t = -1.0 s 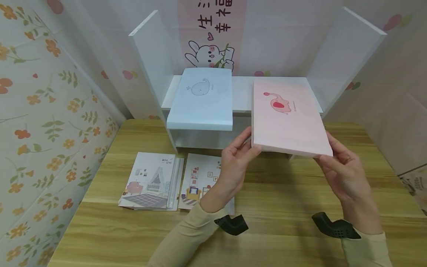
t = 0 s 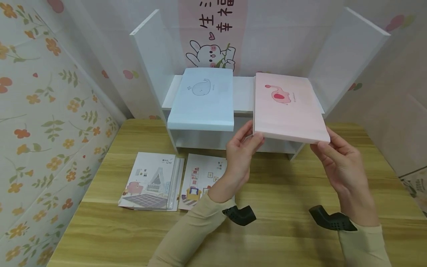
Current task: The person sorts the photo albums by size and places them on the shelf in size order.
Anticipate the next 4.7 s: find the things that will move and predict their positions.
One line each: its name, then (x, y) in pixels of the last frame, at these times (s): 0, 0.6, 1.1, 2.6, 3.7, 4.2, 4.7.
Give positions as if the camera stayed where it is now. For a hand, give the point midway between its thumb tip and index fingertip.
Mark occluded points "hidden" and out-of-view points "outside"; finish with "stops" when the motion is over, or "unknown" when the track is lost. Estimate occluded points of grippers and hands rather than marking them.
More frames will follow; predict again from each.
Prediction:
left hand: (261, 128) (261, 127) (254, 137) (212, 168) (186, 176) (184, 185) (188, 187)
right hand: (324, 134) (323, 134) (314, 146) (262, 184) (244, 193) stops

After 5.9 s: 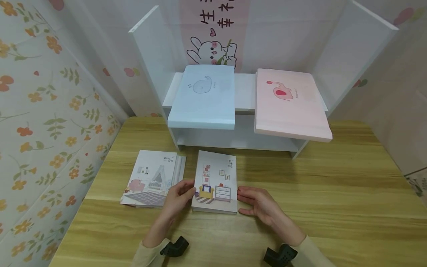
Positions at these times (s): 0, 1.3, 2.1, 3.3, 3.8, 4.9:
small albums with yellow armchair cover: (216, 181) (213, 180) (212, 179) (216, 176) (219, 168) (216, 147)
left hand: (197, 187) (194, 185) (193, 183) (196, 185) (198, 175) (194, 152)
right hand: (242, 190) (241, 191) (238, 189) (239, 191) (243, 183) (238, 159)

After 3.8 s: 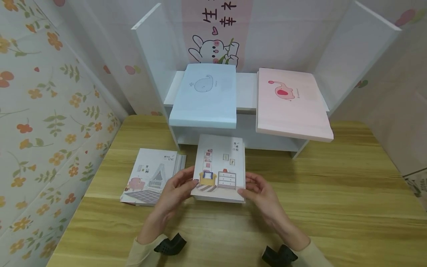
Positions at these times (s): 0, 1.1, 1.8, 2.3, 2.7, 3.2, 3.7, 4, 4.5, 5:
small albums with yellow armchair cover: (220, 168) (217, 146) (212, 143) (210, 142) (209, 139) stops
left hand: (198, 174) (195, 151) (191, 145) (191, 148) (191, 149) (192, 146) (192, 147) (191, 153) (184, 160) (169, 164)
right hand: (244, 183) (239, 158) (233, 154) (231, 155) (227, 153) (226, 151) (225, 156) (223, 162) (217, 172) (205, 180)

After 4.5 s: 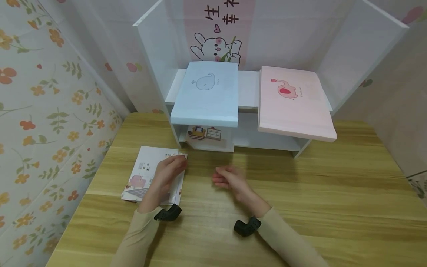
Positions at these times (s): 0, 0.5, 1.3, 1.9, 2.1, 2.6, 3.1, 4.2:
left hand: (185, 158) (170, 162) (143, 169) (127, 178) (131, 181) (133, 184) (136, 185) (129, 197)
right hand: (218, 171) (206, 179) (186, 191) (184, 192) (185, 191) (180, 194) (176, 195) (180, 198)

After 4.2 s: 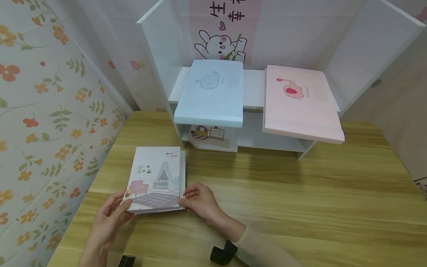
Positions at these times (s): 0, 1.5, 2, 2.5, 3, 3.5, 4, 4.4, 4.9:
small albums with pink armchair cover: (156, 179) (193, 174) (211, 170) (227, 165) (246, 161) (261, 156) (267, 153) (269, 152) (272, 148)
left hand: (131, 196) (167, 195) (185, 187) (203, 178) (223, 169) (238, 164) (247, 161) (251, 158) (254, 154)
right hand: (183, 198) (222, 201) (239, 198) (254, 194) (272, 188) (286, 183) (293, 179) (295, 173) (296, 165)

